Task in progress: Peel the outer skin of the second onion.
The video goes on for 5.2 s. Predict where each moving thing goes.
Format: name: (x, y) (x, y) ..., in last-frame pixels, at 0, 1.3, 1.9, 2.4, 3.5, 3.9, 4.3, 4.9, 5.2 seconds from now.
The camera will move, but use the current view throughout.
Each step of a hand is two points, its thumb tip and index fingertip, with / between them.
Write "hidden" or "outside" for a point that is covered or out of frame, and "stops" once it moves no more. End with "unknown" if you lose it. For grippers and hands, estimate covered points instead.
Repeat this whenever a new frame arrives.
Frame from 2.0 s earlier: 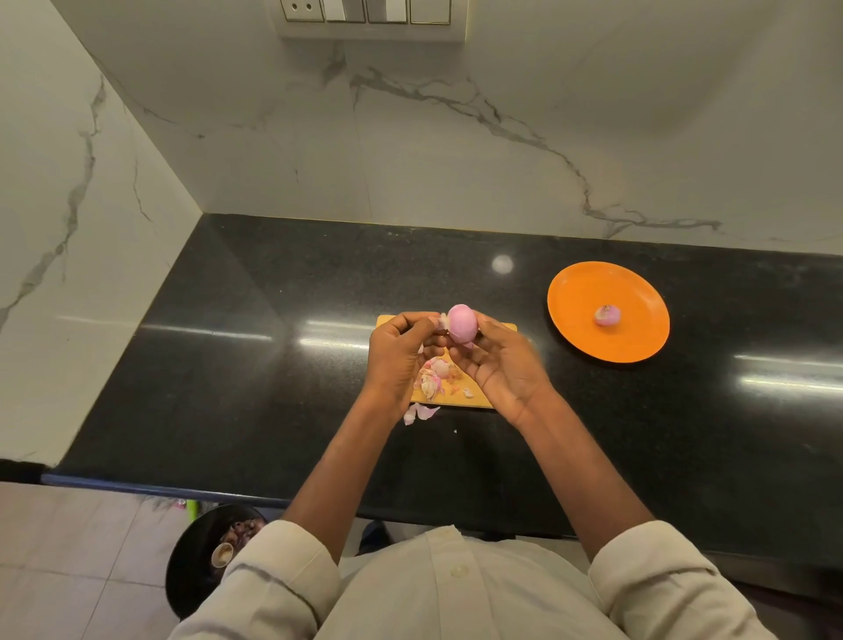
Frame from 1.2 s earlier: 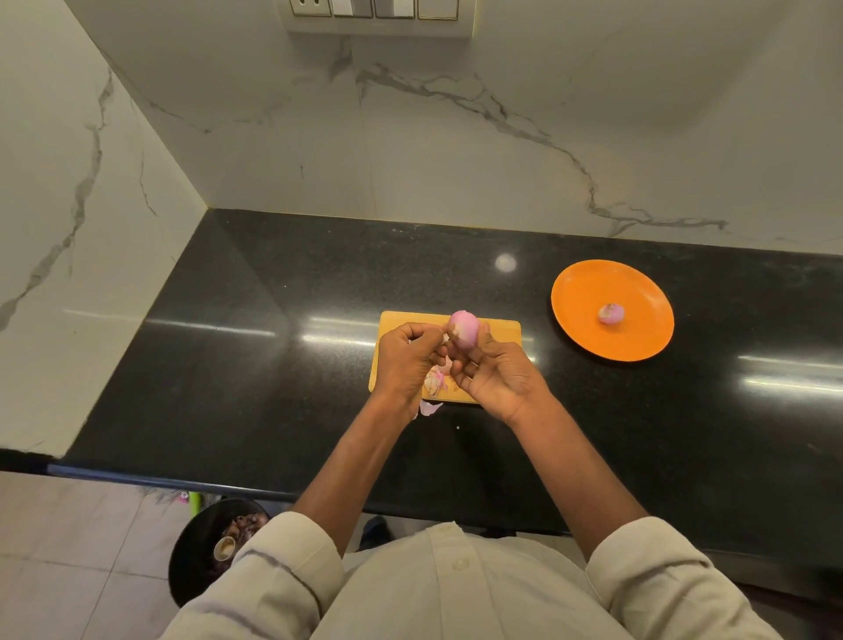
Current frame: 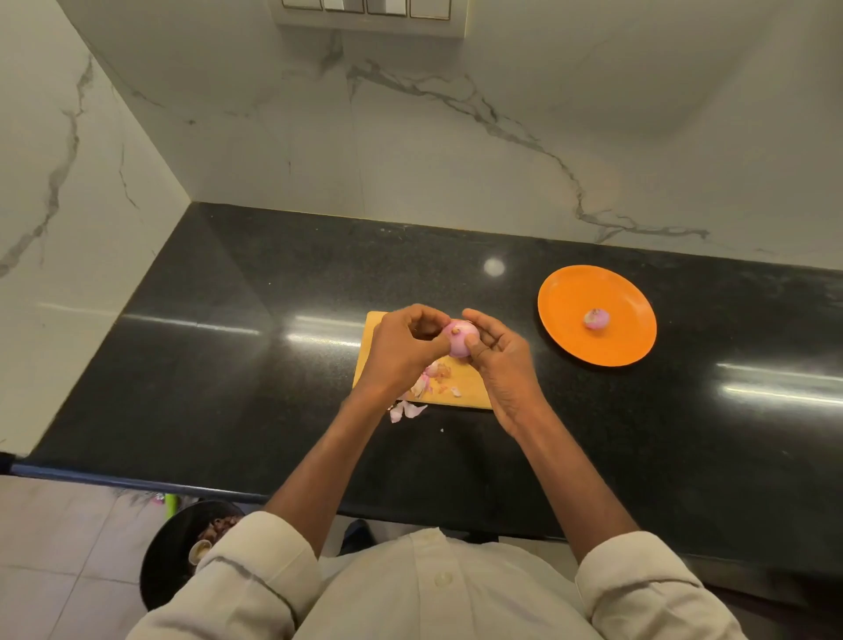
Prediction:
pale pink onion: (462, 339) (455, 337) (448, 330) (451, 328) (448, 322) (451, 328) stops
left hand: (452, 337)/(448, 324) (439, 333)/(432, 337) (431, 328)/(431, 334) (442, 324)/(434, 318) (428, 317)/(429, 316) (445, 332)/(436, 319) (448, 333)/(437, 318) (433, 318)/(433, 318) (428, 317)/(430, 321)
right hand: (467, 339)/(464, 317) (462, 331)/(457, 316) (458, 331)/(454, 312) (460, 330)/(457, 310) (460, 322)/(455, 303) (448, 333)/(455, 313) (447, 338)/(455, 314) (460, 328)/(450, 313) (464, 328)/(456, 309)

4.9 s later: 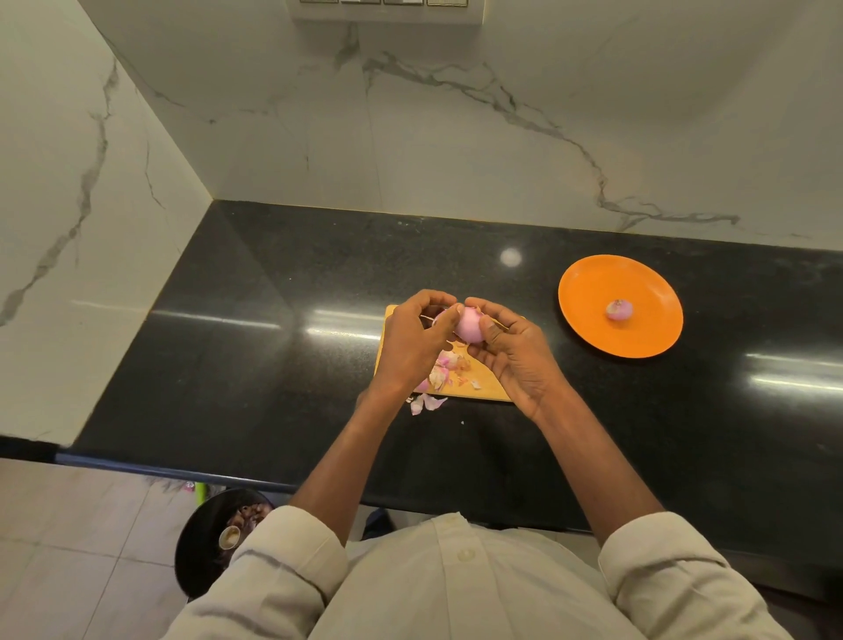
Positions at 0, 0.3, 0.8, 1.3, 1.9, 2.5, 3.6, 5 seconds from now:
left hand: (453, 312)/(453, 312) (448, 311)/(450, 315) (445, 306)/(448, 305) (466, 316)/(468, 307) (459, 322)/(456, 320) (443, 336)/(438, 331) (454, 321)/(456, 313) (465, 329)/(457, 316)

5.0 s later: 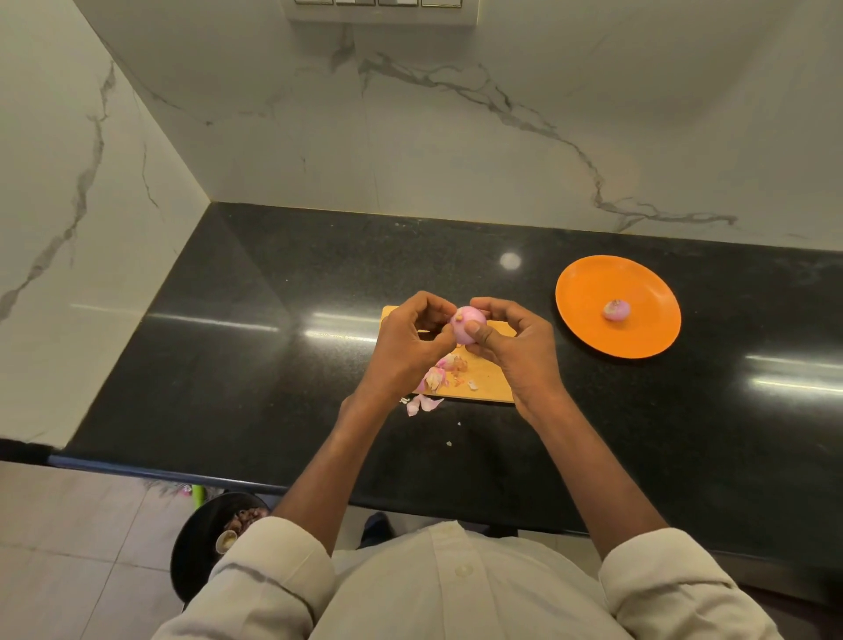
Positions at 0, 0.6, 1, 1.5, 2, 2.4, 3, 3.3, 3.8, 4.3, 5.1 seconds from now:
left hand: (461, 328)/(452, 316) (455, 319)/(454, 303) (446, 317)/(448, 302) (442, 310)/(445, 305) (437, 298)/(439, 306) (448, 310)/(449, 309) (452, 320)/(448, 319) (450, 323)/(442, 324) (444, 329)/(444, 333) (460, 332)/(460, 336) (456, 335)/(453, 324)
right hand: (466, 327)/(473, 305) (476, 320)/(476, 300) (471, 318)/(469, 297) (476, 315)/(470, 297) (476, 308)/(474, 293) (480, 316)/(469, 293) (474, 313)/(471, 294) (473, 314)/(468, 295) (481, 326)/(473, 312) (480, 316)/(477, 314) (465, 346)/(472, 321)

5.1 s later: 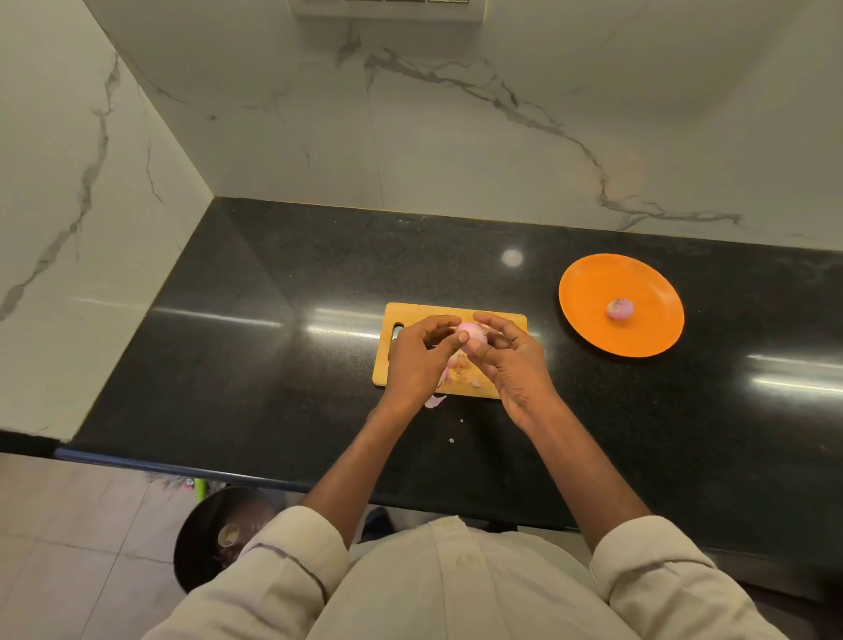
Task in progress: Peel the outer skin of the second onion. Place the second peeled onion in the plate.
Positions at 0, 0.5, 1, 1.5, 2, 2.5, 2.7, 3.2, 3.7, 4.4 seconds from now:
pale pink onion: (472, 337) (476, 333) (473, 327) (473, 318) (475, 321) (477, 329) (476, 336) (481, 333) (588, 308) (604, 306)
left hand: (460, 333)/(456, 322) (463, 331)/(460, 323) (461, 328)/(458, 320) (456, 314)/(456, 305) (444, 320)/(451, 322) (427, 354)/(440, 343) (427, 345)/(436, 333) (464, 336)/(468, 332) (523, 332)/(528, 318) (483, 329)/(480, 313)
right hand: (469, 344)/(476, 319) (479, 336)/(479, 318) (477, 331)/(475, 312) (481, 319)/(477, 302) (487, 315)/(475, 317) (477, 335)/(479, 315) (476, 342)/(475, 316) (471, 338)/(477, 315) (575, 312)/(595, 298) (597, 320)/(603, 302)

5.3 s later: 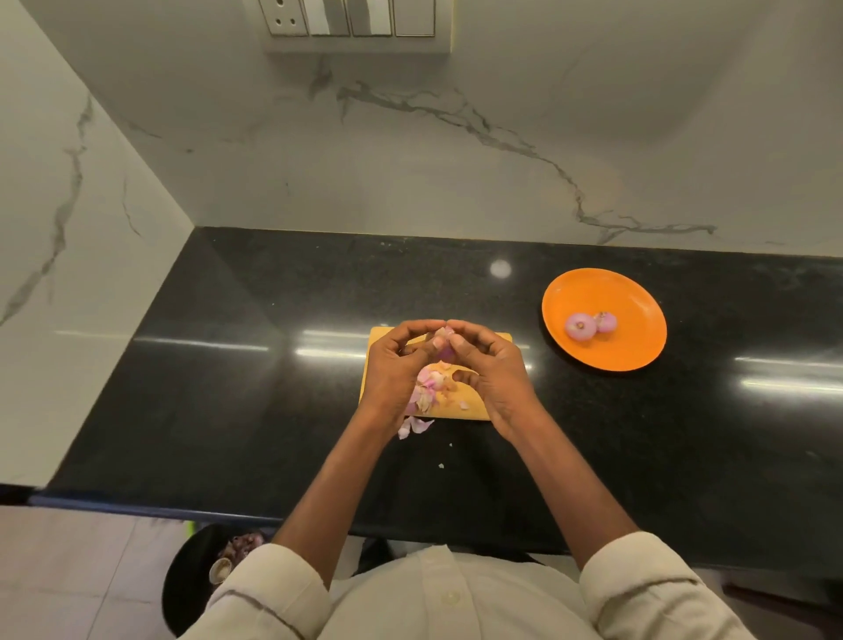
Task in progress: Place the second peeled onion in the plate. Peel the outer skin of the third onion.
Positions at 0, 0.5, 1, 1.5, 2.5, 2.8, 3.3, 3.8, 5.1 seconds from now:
purple onion with brown skin: (444, 343) (438, 343) (442, 344) (437, 339) (453, 338) (447, 336) (451, 332) (458, 333) (462, 326)
left hand: (440, 342)/(440, 331) (418, 339)/(427, 340) (431, 334)/(435, 341) (423, 337)/(431, 331) (442, 337)/(441, 330) (420, 330)/(427, 333) (418, 338)/(423, 338) (436, 336)/(437, 343) (430, 344)/(433, 344)
right hand: (453, 338)/(449, 327) (437, 352)/(444, 326) (455, 346)/(451, 328) (457, 335)/(453, 322) (443, 349)/(451, 322) (438, 350)/(449, 317) (448, 349)/(457, 315) (451, 353)/(462, 320) (481, 319)/(460, 329)

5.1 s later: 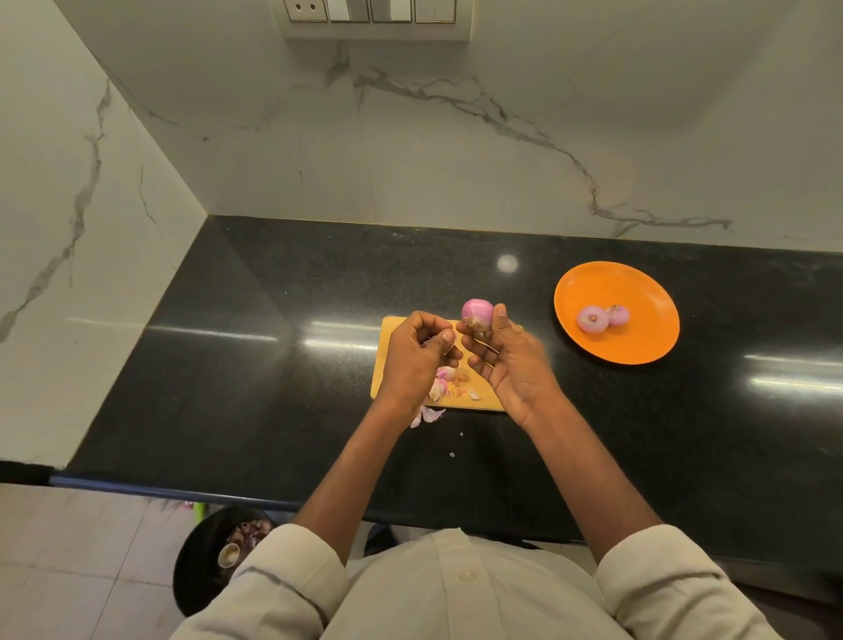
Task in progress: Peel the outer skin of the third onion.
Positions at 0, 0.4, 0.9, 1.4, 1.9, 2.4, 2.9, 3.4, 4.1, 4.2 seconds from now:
left hand: (444, 333)/(447, 334) (445, 329)/(450, 329) (463, 331)/(460, 330) (464, 329)/(458, 321) (462, 328)/(459, 321) (457, 314)/(450, 306) (458, 320)/(455, 309) (462, 318)/(456, 313) stops
right hand: (496, 309)/(474, 318) (483, 328)/(478, 312) (484, 321)/(471, 308) (480, 320)/(468, 305) (482, 323)/(472, 305) (482, 317)/(481, 293) (480, 320)/(476, 299) (475, 323)/(480, 289) (485, 313)/(480, 291) (488, 313)/(482, 293)

